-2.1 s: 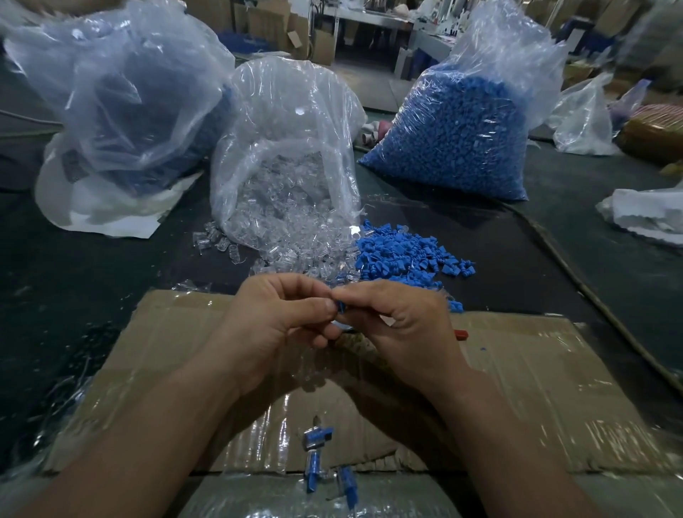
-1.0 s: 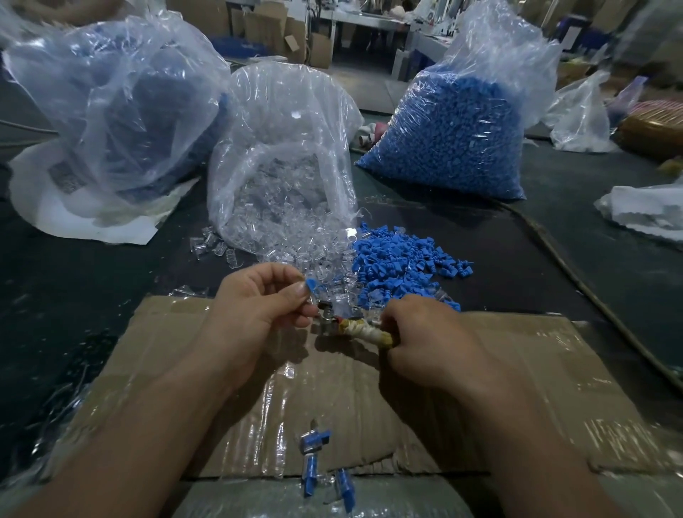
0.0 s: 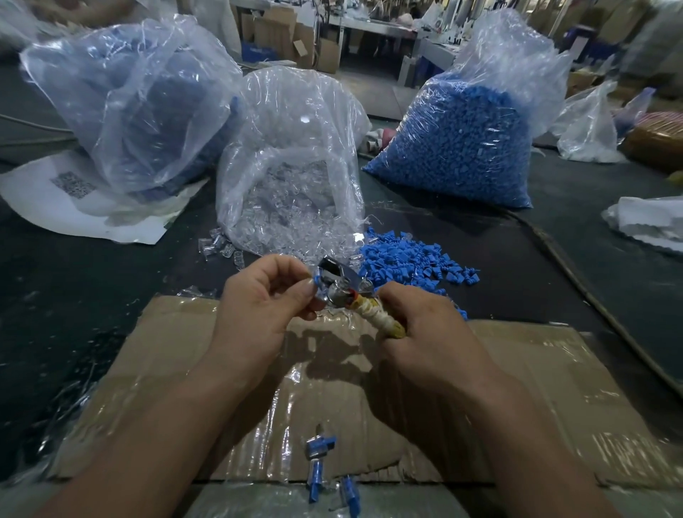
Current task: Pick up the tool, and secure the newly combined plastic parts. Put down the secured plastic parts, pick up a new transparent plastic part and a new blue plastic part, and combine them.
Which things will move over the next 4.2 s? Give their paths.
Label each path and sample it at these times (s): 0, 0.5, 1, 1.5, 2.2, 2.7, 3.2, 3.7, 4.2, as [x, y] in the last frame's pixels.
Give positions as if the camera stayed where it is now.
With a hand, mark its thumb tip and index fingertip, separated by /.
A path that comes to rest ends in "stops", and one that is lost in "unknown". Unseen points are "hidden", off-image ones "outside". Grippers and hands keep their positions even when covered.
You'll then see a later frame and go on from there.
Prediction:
crimping pliers with yellow-wrapped handle: [368, 305] [367, 309] [366, 309] [364, 349] [376, 359] stops
blue and clear plastic assembly: [317, 282] [316, 281] [305, 274] [358, 425] [335, 458] stops
left hand: [314, 286]/[317, 281] [311, 286]/[315, 283] [300, 276]/[304, 270] [360, 426]/[365, 414] [281, 288]/[286, 272] [301, 280]/[302, 281] [322, 294]/[318, 289] [313, 286]/[327, 276] [315, 290]/[329, 284]
right hand: [366, 332]/[368, 317] [369, 334]/[369, 325] [370, 331]/[367, 314] [345, 391]/[357, 333] [386, 300]/[389, 301] [421, 282]/[420, 288] [403, 291]/[394, 281] [393, 296]/[388, 268] [392, 293]/[390, 297]

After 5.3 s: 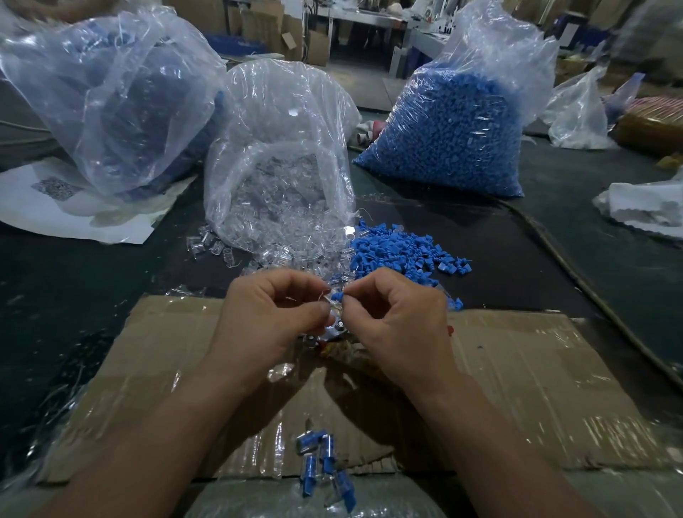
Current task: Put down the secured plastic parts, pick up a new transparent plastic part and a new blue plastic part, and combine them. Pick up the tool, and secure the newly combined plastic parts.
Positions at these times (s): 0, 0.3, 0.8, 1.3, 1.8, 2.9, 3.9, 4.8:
crimping pliers with yellow-wrapped handle: [339, 343] [339, 343] [339, 343] [339, 343] [339, 343] [360, 328] [358, 297] [359, 300]
blue and clear plastic assembly: [334, 301] [333, 296] [331, 305] [337, 303] [335, 304] [296, 275] [307, 275] [302, 272]
left hand: [330, 310]/[331, 292] [327, 307]/[330, 294] [327, 310]/[333, 304] [329, 315]/[336, 305] [328, 314]/[331, 307] [292, 284]/[294, 274] [302, 276]/[303, 273] [296, 274]/[299, 271]
right hand: [337, 295]/[337, 297] [324, 300]/[327, 280] [321, 318]/[318, 281] [333, 308]/[327, 281] [330, 315]/[326, 285] [378, 329]/[373, 319] [356, 321]/[366, 301] [362, 325]/[361, 306]

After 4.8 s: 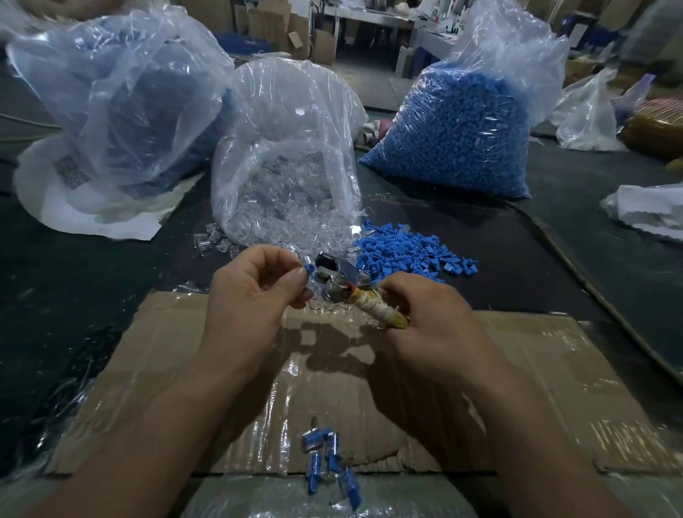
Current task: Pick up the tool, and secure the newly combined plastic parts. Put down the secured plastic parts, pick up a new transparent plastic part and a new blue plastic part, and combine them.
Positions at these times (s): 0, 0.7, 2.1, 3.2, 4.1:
crimping pliers with yellow-wrapped handle: [366, 299] [372, 337] [384, 346] [390, 352] [390, 352]
blue and clear plastic assembly: [309, 270] [352, 367] [374, 444] stops
left hand: [304, 273]/[307, 269] [339, 363]/[353, 354] [284, 284]/[286, 271] [326, 290]/[330, 262] [330, 302]/[332, 281]
right hand: [368, 324]/[367, 306] [351, 370]/[357, 313] [373, 317]/[376, 289] [407, 294]/[403, 297] [415, 287]/[415, 286]

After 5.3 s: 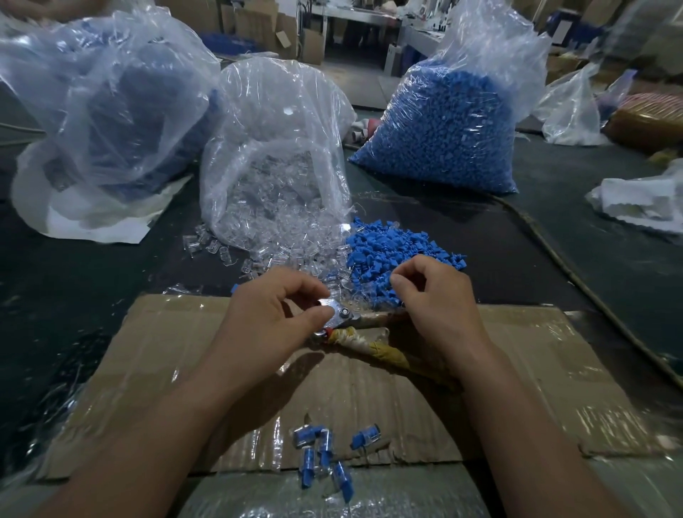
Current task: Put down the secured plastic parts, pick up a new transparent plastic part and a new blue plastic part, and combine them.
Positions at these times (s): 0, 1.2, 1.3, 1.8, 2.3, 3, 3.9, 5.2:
blue and clear plastic assembly: [324, 302] [359, 305] [357, 303] [345, 298] [335, 292] [331, 294] [333, 291] [336, 300]
left hand: [331, 309]/[334, 297] [348, 331]/[354, 301] [350, 335]/[358, 314] [340, 320]/[341, 293] [330, 312]/[336, 287] [328, 302]/[328, 289] [327, 303]/[337, 288] [335, 312]/[335, 297]
right hand: [388, 271]/[388, 280] [378, 270]/[374, 273] [371, 274]/[368, 275] [358, 283]/[353, 284] [350, 282]/[349, 284] [333, 289]/[331, 292] [321, 302]/[322, 270] [332, 305]/[326, 274]

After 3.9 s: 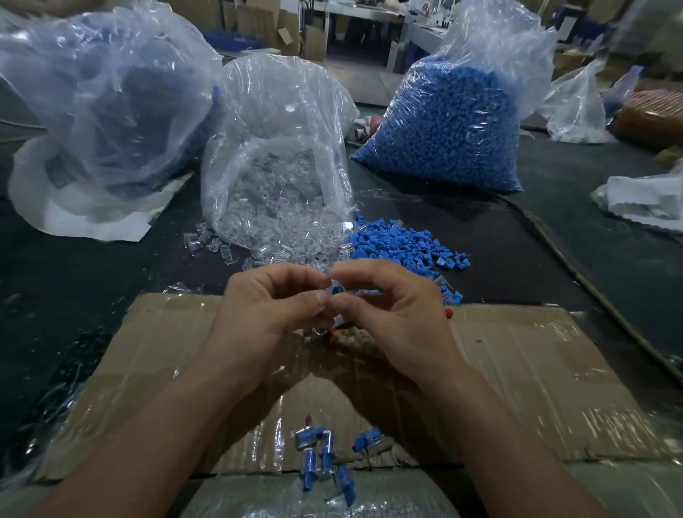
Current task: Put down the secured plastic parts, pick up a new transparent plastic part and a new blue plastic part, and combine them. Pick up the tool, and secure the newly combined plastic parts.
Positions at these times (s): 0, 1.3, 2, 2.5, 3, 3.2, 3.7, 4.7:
crimping pliers with yellow-wrapped handle: [352, 337] [352, 337] [352, 337] [363, 334] [373, 281] [362, 283] [352, 293] [364, 335]
blue and clear plastic assembly: [335, 290] [338, 300] [312, 281] [307, 276] [297, 268] [301, 268] [304, 272] [344, 330]
left hand: [329, 303]/[339, 287] [337, 313]/[337, 297] [309, 291]/[310, 283] [303, 286]/[305, 277] [294, 276]/[294, 266] [296, 275]/[296, 266] [300, 276]/[301, 272] [333, 336]/[340, 332]
right hand: [322, 302]/[324, 269] [334, 305]/[328, 273] [372, 330]/[375, 285] [364, 361]/[363, 314] [382, 308]/[383, 294] [371, 311]/[373, 289] [352, 321]/[358, 306] [359, 360]/[364, 331]

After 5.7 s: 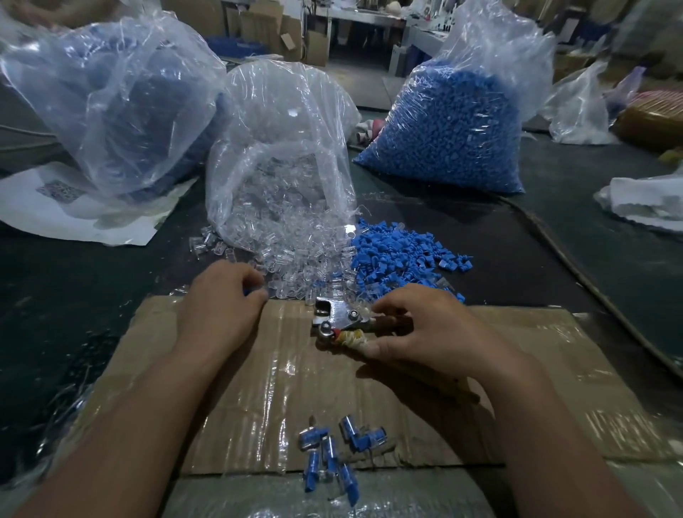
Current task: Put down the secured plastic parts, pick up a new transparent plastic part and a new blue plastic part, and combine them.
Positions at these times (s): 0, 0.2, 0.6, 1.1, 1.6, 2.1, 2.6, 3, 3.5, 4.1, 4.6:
blue and clear plastic assembly: hidden hidden [302, 275] [310, 274] [321, 290] [318, 289] [333, 285] [335, 296] [339, 298] [342, 304] [343, 304]
left hand: [265, 285]/[263, 277] [266, 266]/[264, 268] [297, 282]/[300, 267] [303, 284]/[312, 270] [315, 305]/[322, 282] [316, 300]/[320, 290] [322, 298]/[319, 287] [333, 305]/[329, 298] [337, 310]/[337, 304] [332, 319]/[339, 307] [332, 314]/[341, 304]
right hand: [355, 346]/[362, 306] [388, 287]/[397, 291] [426, 272]/[422, 268] [410, 282]/[410, 286] [407, 286]/[394, 270] [420, 267]/[407, 255] [346, 292]/[341, 276] [339, 298]/[332, 286] [324, 308]/[330, 283] [330, 321]/[329, 291] [334, 317]/[331, 273]

